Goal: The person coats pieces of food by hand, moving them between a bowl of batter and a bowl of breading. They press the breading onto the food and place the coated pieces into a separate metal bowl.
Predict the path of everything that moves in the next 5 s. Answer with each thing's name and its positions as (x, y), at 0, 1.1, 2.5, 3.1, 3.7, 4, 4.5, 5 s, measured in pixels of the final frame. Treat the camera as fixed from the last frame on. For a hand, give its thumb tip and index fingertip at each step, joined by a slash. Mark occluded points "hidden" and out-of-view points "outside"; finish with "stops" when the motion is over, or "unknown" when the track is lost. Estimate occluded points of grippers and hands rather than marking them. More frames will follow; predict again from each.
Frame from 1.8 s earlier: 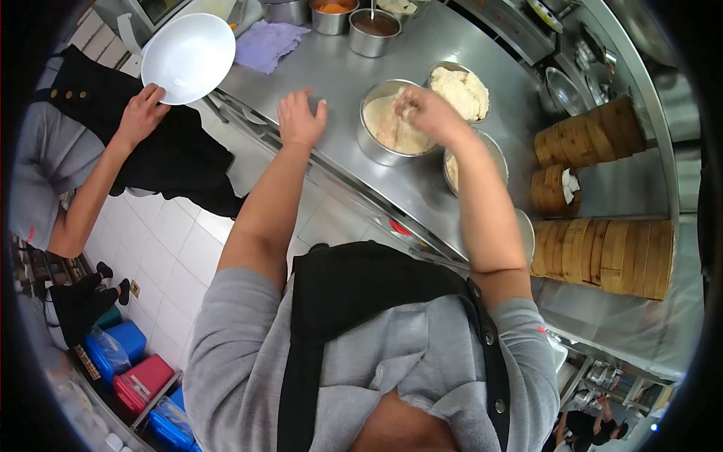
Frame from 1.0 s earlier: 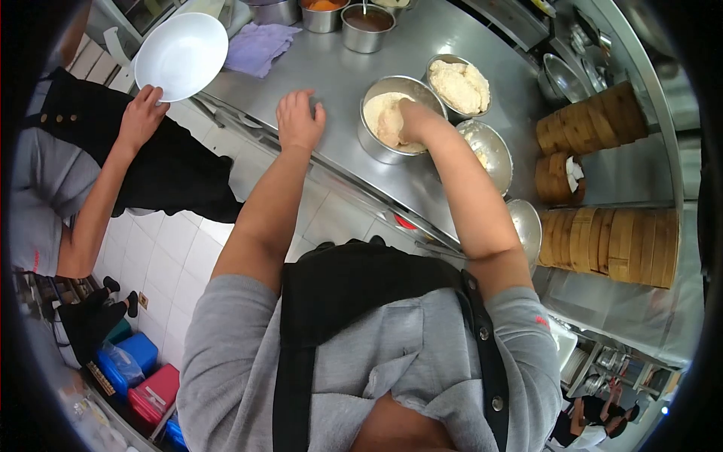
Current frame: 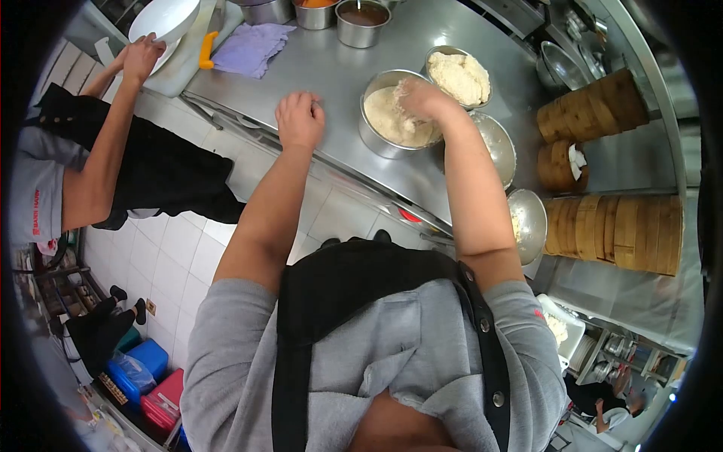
breaded piece of food: (404, 119) (395, 111) (396, 99) (392, 112) (396, 108) (393, 112) (393, 112) (392, 121)
right hand: (398, 102)/(400, 92) (399, 108)/(393, 93) (400, 106)/(395, 88) (396, 124)/(392, 105) (404, 112)/(402, 97) (396, 112)/(391, 97) (396, 110)/(392, 101) (399, 127)/(398, 111)

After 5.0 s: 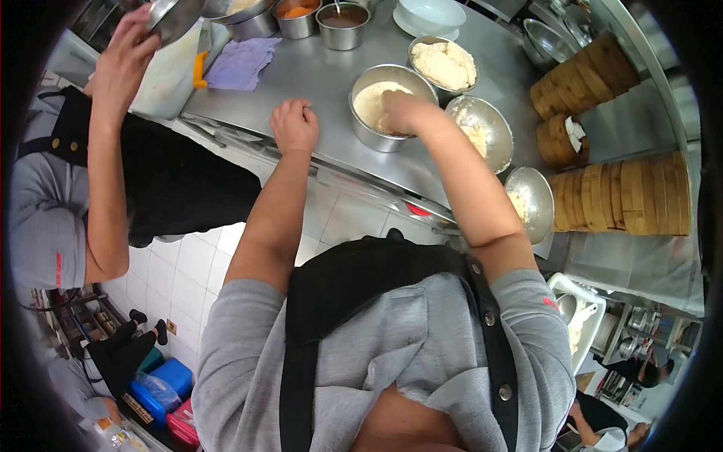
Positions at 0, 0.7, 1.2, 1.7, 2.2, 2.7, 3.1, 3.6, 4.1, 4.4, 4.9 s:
breaded piece of food: (383, 115) (386, 99) (380, 104) (381, 103) (382, 105) (382, 108) (378, 103) (420, 53) (427, 47) (428, 48) (448, 55)
right hand: (390, 120)/(388, 104) (393, 98)/(384, 81) (381, 108)/(379, 97) (391, 113)/(390, 97) (385, 107)/(379, 91) (385, 109)/(384, 96) (392, 108)/(392, 100) (435, 66)/(427, 41) (439, 41)/(423, 30) (443, 42)/(429, 35) (469, 43)/(457, 31)

